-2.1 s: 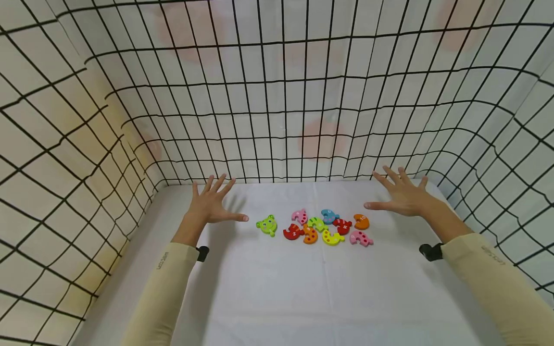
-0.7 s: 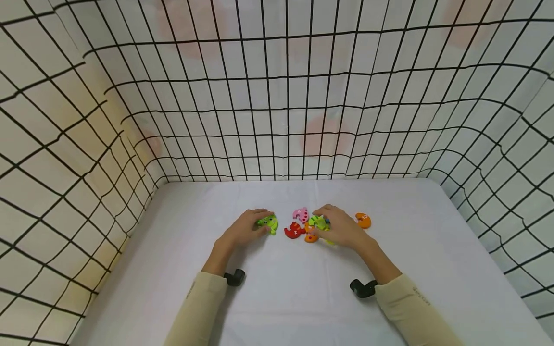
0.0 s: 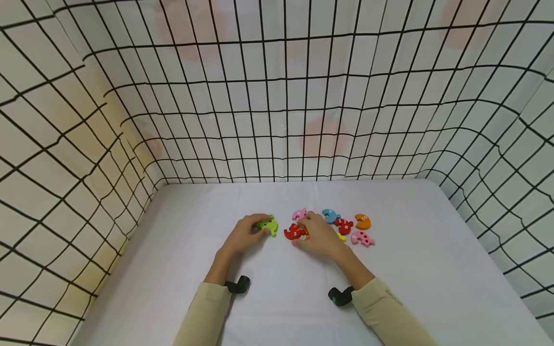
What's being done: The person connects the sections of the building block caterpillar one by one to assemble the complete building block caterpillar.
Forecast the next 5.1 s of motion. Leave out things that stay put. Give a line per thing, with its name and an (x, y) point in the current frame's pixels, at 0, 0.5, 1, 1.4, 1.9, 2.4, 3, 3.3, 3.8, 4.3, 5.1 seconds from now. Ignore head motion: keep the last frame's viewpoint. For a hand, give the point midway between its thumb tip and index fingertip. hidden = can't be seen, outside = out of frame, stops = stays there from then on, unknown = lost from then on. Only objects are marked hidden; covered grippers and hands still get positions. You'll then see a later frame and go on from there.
red caterpillar block: (294, 232) (293, 232) (282, 233) (280, 234) (279, 235) (277, 236) (275, 236) stops
orange dotted caterpillar block: hidden hidden hidden hidden hidden hidden (310, 235) (311, 237) (307, 240) (297, 237) (285, 238)
right hand: (299, 232) (296, 233) (286, 235) (283, 234) (283, 236) (287, 232) (308, 235) (310, 238) (307, 242) (295, 237) (285, 239)

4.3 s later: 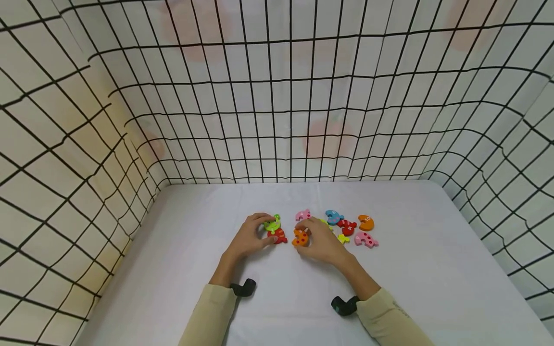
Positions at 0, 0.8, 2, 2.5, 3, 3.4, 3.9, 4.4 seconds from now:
orange dotted caterpillar block: (301, 238) (289, 239) stops
light pink dotted caterpillar block: (303, 215) (303, 215) (305, 218) (304, 220) (305, 223) (305, 222) (298, 227) (293, 230)
right hand: (299, 238) (289, 240) (303, 222) (305, 221) (305, 223) (306, 222) (298, 228) (294, 231)

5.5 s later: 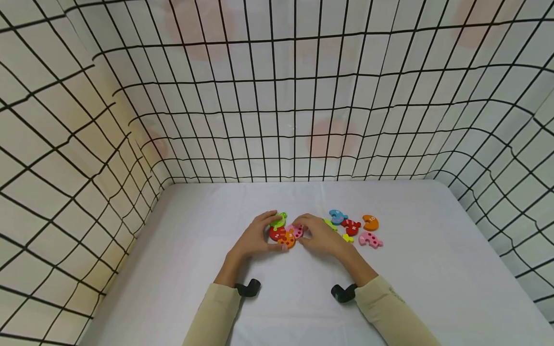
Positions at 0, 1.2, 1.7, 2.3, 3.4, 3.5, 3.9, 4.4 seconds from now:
green dotted caterpillar block: (330, 224) (328, 227) (324, 225) (314, 223) (303, 224) stops
right hand: (299, 233) (327, 228) (325, 226) (316, 223) (306, 226) (306, 226) (309, 225) (336, 219)

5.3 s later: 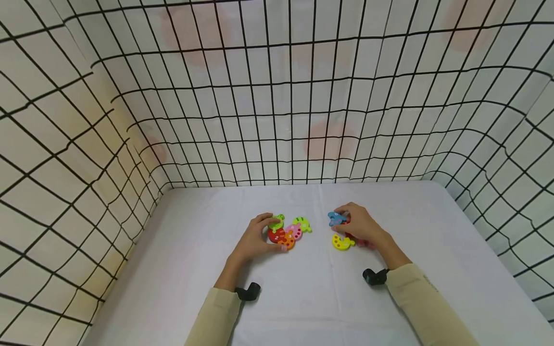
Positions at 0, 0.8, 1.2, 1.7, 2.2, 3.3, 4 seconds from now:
blue caterpillar block: (337, 219) (335, 218) (326, 223) (316, 227) (312, 230) stops
right hand: (337, 220) (334, 218) (324, 224) (315, 228) (311, 229) (336, 229) (337, 240)

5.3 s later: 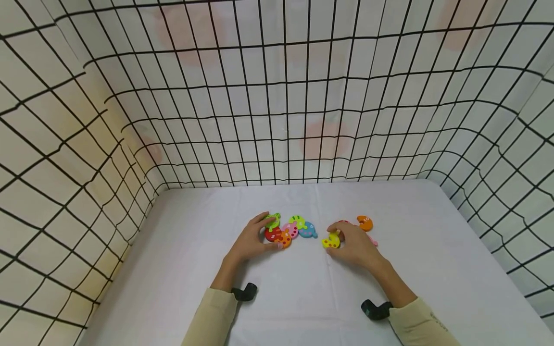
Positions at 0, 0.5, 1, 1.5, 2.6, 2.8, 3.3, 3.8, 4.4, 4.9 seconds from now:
yellow dotted caterpillar block: (332, 241) (324, 237) (318, 236) stops
dark red dotted caterpillar block: (351, 228) (351, 228) (351, 228) (351, 228) (346, 228) (346, 228) (342, 228) (340, 225) (330, 224) (324, 229)
right hand: (331, 240) (325, 236) (318, 236) (317, 237) (347, 230) (346, 230) (344, 230) (342, 227) (332, 225) (326, 231)

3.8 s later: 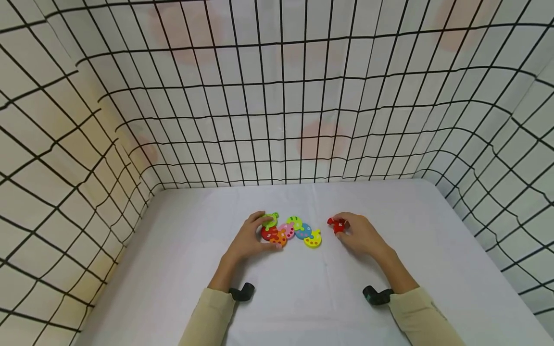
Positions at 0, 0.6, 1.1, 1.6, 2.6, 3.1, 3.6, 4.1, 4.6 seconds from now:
dark red dotted caterpillar block: (337, 225) (327, 223) (321, 229) stops
pink dotted caterpillar block: hidden hidden hidden hidden (361, 238) (361, 241) (358, 241) (351, 233) (344, 223)
right hand: (339, 227) (329, 225) (324, 230) (323, 232) (356, 236) (363, 242) (358, 242) (352, 235) (346, 224)

